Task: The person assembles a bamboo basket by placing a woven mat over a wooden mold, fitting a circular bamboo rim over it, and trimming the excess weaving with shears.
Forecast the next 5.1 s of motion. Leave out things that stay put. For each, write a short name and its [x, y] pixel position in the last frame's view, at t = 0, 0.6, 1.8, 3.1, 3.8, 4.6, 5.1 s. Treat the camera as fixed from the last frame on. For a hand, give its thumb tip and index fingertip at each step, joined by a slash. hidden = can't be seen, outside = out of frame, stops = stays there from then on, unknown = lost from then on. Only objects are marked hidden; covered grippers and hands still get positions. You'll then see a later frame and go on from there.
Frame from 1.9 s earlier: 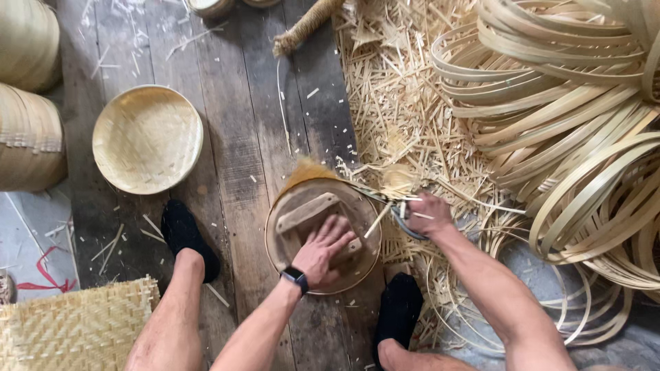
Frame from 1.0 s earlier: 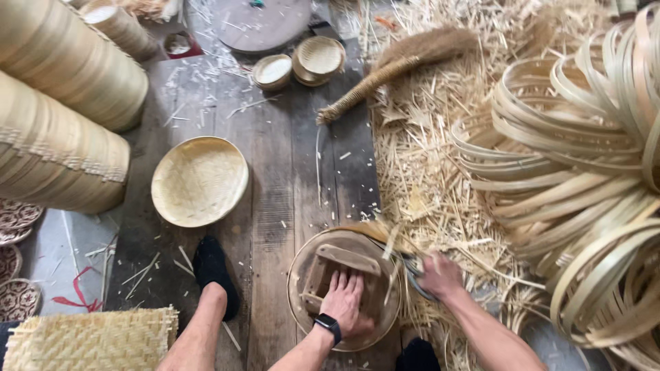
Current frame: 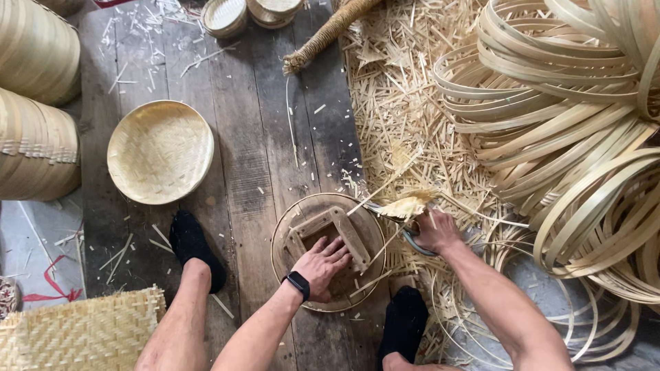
metal shears: [403, 225] [431, 185] [427, 206] stops
round wooden mold: [328, 250] [325, 250] [325, 251] [338, 234] [387, 255] [379, 254] [348, 246]
round woven bamboo basket: [328, 253] [325, 251] [325, 252] [325, 233] [263, 211] [315, 237] [197, 152]
left hand: [326, 302]/[348, 253] [338, 252]/[339, 247] [284, 220]/[280, 221] [314, 265]/[298, 259] [195, 213]/[202, 212] [372, 286]/[368, 256] [216, 217]/[222, 210]
right hand: [417, 225]/[417, 213] [434, 199]/[439, 190] [376, 257]/[378, 252] [370, 237]/[368, 220] [424, 245]/[404, 229] [402, 273]/[373, 277] [405, 272]/[384, 281]

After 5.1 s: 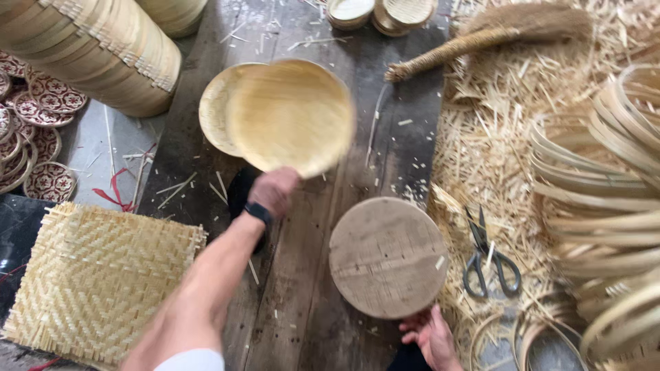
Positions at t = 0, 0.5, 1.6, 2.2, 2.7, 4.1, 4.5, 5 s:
round wooden mold: [388, 258] [370, 237] [322, 299] [312, 304] [313, 300] [330, 309] [324, 319] [342, 324]
round woven bamboo basket: [291, 118] [245, 109] [256, 100] stops
square woven bamboo mat: [101, 286] [101, 286] [101, 286] [98, 304] [63, 315] [88, 302] [53, 308] [251, 217]
stack of woven bamboo mats: [103, 289] [103, 289] [103, 289] [104, 305] [76, 314] [105, 298] [107, 288] [107, 288]
left hand: [287, 184]/[294, 180] [256, 157]/[262, 151] [142, 332]/[104, 370] [130, 339]/outside [48, 361]/[68, 346] [156, 314]/[122, 304] [92, 317]/[90, 313] [268, 280]/[264, 280]
right hand: [437, 305]/[412, 305] [431, 298]/[407, 297] [401, 293]/[377, 307] [403, 289]/[389, 292] [401, 286]/[393, 286] [403, 287]/[395, 290] [401, 289]/[392, 298] [463, 278]/[443, 283]

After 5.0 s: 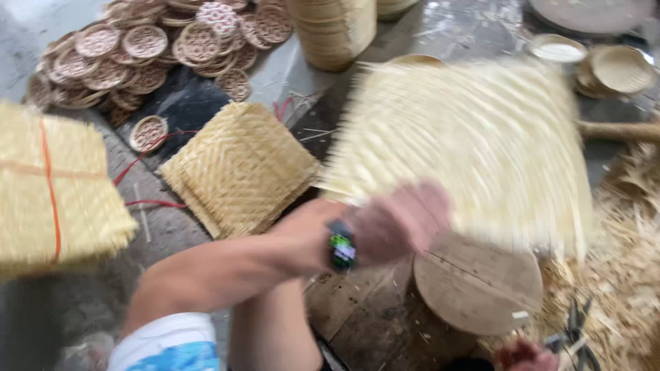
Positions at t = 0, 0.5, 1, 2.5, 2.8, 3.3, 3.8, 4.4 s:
square woven bamboo mat: [459, 155] [469, 272] [472, 266] [459, 253] [488, 269] stops
circular bamboo rim: hidden hidden hidden outside outside [591, 302] [581, 265] [543, 290]
left hand: [427, 213]/[423, 212] [423, 247]/[417, 229] [421, 231]/[414, 225] [424, 231]/[410, 206] [459, 236]/[444, 198] [527, 217]/[529, 234] [516, 229]/[510, 248] [501, 197]/[502, 220]
right hand: [539, 338]/[511, 332] [515, 312]/[517, 316] [466, 290]/[494, 272] outside outside outside outside outside

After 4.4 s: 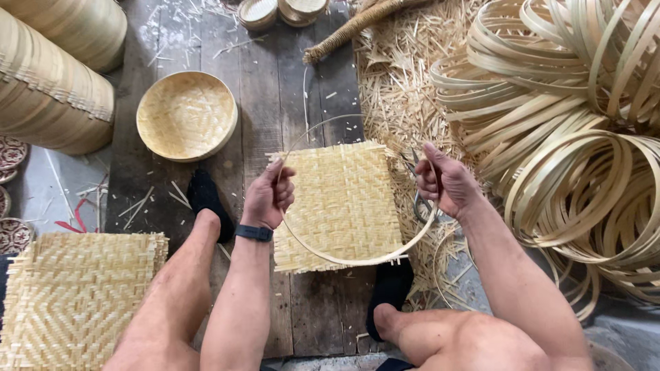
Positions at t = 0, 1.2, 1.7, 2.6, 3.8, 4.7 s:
circular bamboo rim: [357, 190] [350, 206] [325, 157] [340, 210] [332, 202] [331, 207]
left hand: [275, 158]/[291, 172] [271, 174]/[277, 188] [249, 175]/[262, 185] [265, 182]/[270, 197] [283, 210]/[277, 206] [282, 213]/[275, 209]
right hand: [428, 144]/[422, 170] [406, 141]/[392, 147] [418, 160]/[394, 176] [400, 156]/[410, 180] [381, 194]/[384, 190] [383, 195]/[386, 193]

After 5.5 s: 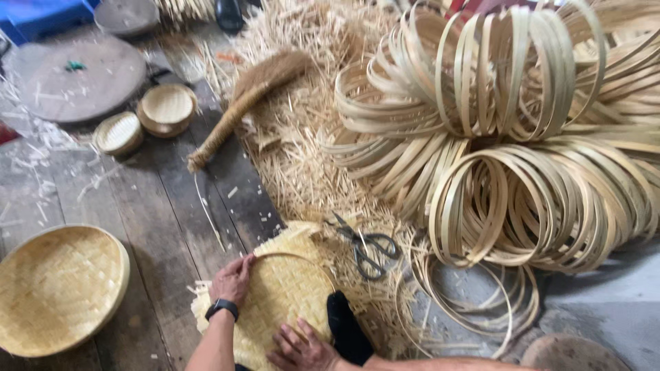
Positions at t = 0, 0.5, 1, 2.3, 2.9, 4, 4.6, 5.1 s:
square woven bamboo mat: [280, 304] [284, 299] [288, 304] [294, 309] [301, 302] [298, 307] [292, 320] [281, 325]
circular bamboo rim: [284, 309] [284, 304] [290, 306] [295, 308] [301, 304] [298, 308] [293, 315] [283, 323]
left hand: [254, 260]/[251, 258] [261, 256]/[263, 251] [271, 251]/[271, 259] [239, 295]/[247, 310] [240, 291]/[248, 305] [225, 324]/[245, 326] [224, 320]/[226, 316] [276, 340]/[249, 317]
right hand: [287, 363]/[273, 351] [278, 337]/[270, 320] [278, 251]/[279, 253] [260, 261]/[263, 264] [272, 356]/[267, 350] [341, 258]/[340, 275] [334, 273]/[334, 262] [291, 306]/[263, 287]

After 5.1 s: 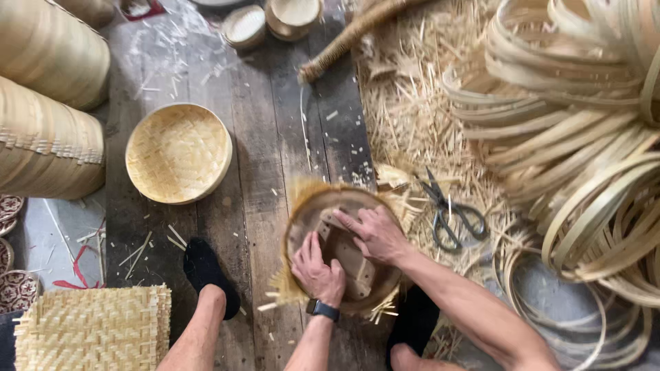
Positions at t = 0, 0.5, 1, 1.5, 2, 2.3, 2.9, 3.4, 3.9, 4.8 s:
metal shears: [443, 207] [443, 207] [439, 222] [405, 233] [398, 223] [405, 227] [404, 237] [392, 217] [399, 224] [397, 223]
left hand: [332, 263]/[312, 233] [340, 253]/[323, 233] [375, 247]/[344, 213] [373, 249]/[348, 214] [371, 263]/[356, 218] [370, 271]/[364, 224] [364, 278]/[368, 233] [379, 244]/[337, 226] [376, 265]/[345, 228] [355, 288]/[352, 239]
right hand: [355, 237]/[334, 210] [406, 221]/[409, 212] [435, 250]/[446, 238] [409, 243]/[423, 239] [415, 238]/[420, 228] [412, 240]/[424, 232] [410, 236]/[422, 229] [409, 228]/[414, 219] [424, 226]/[418, 221] [425, 227]/[420, 223]

